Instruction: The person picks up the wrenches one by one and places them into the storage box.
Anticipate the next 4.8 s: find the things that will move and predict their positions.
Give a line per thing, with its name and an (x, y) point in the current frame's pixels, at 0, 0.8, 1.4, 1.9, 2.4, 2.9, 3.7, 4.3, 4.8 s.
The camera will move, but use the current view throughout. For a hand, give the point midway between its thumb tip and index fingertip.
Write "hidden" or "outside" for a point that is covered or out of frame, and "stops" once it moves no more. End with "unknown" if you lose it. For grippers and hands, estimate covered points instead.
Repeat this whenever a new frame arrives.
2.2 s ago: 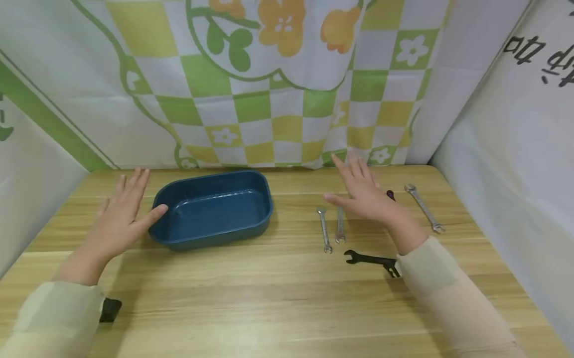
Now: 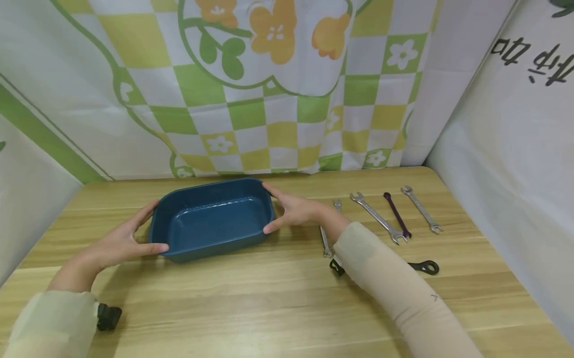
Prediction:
dark blue plastic storage box: (213, 221) (228, 224) (239, 238) (245, 250) (245, 256) stops
right hand: (256, 204) (270, 210) (285, 226) (293, 239) (296, 246) (302, 241) (366, 256) (369, 262) (371, 262)

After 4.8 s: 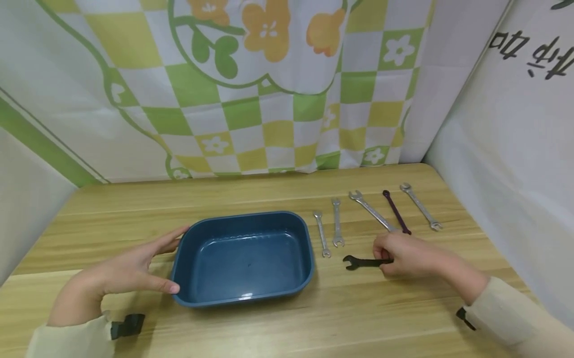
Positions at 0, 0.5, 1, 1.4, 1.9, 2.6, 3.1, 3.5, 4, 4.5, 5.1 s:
black combination wrench: (392, 262) (391, 259) (389, 255) (384, 245) (364, 235) (322, 232) (286, 236) (260, 247) (248, 261) (248, 268) (253, 276)
right hand: (371, 262) (367, 260) (364, 258) (360, 246) (341, 237) (305, 236) (274, 240) (251, 250) (240, 262) (240, 270) (241, 277)

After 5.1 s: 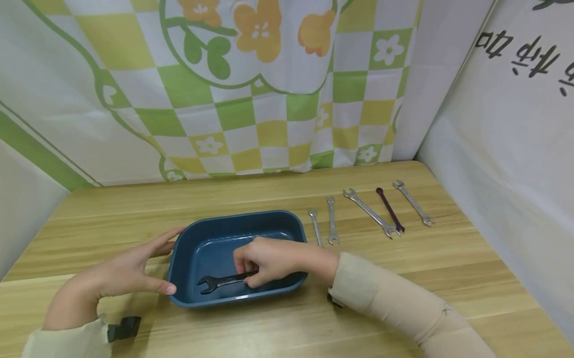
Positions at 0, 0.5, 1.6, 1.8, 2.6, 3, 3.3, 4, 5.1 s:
right hand: (237, 276) (237, 276) (238, 279) (239, 273) (294, 210) (344, 190) (372, 187) (394, 191) (402, 200)

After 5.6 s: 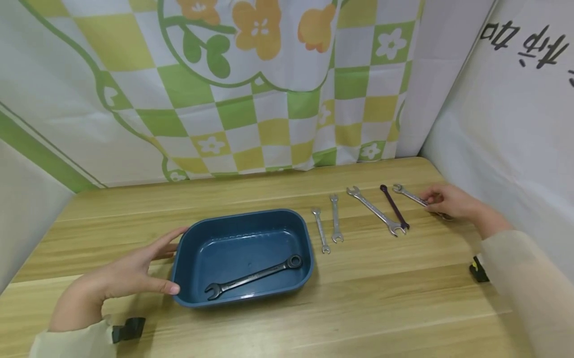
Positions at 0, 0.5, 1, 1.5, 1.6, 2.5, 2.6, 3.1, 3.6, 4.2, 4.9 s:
silver open-end wrench: (422, 202) (423, 203) (426, 206) (427, 207) (427, 206) (405, 198) (398, 197) (354, 196) (310, 202) (268, 227) (253, 251)
right hand: (411, 203) (413, 207) (416, 208) (416, 211) (416, 210) (396, 201) (389, 201) (346, 198) (306, 205) (271, 227) (254, 249)

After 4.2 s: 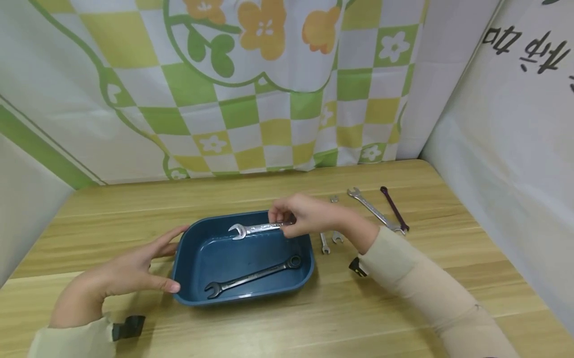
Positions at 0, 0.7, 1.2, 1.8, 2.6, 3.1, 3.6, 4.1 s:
silver open-end wrench: (270, 227) (254, 251) (253, 260) (255, 260) (254, 263) stops
right hand: (272, 227) (255, 248) (254, 256) (255, 258) (254, 259) (252, 261) (251, 255) (275, 230)

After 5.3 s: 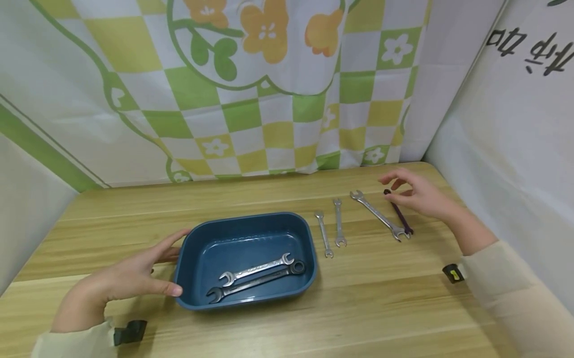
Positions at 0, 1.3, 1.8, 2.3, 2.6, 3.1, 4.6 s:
dark purple wrench: (398, 212) (399, 212) (401, 213) (404, 212) (404, 214) (404, 213) (379, 203)
right hand: (372, 189) (380, 207) (383, 208) (387, 210) (390, 213) (389, 214) (365, 203)

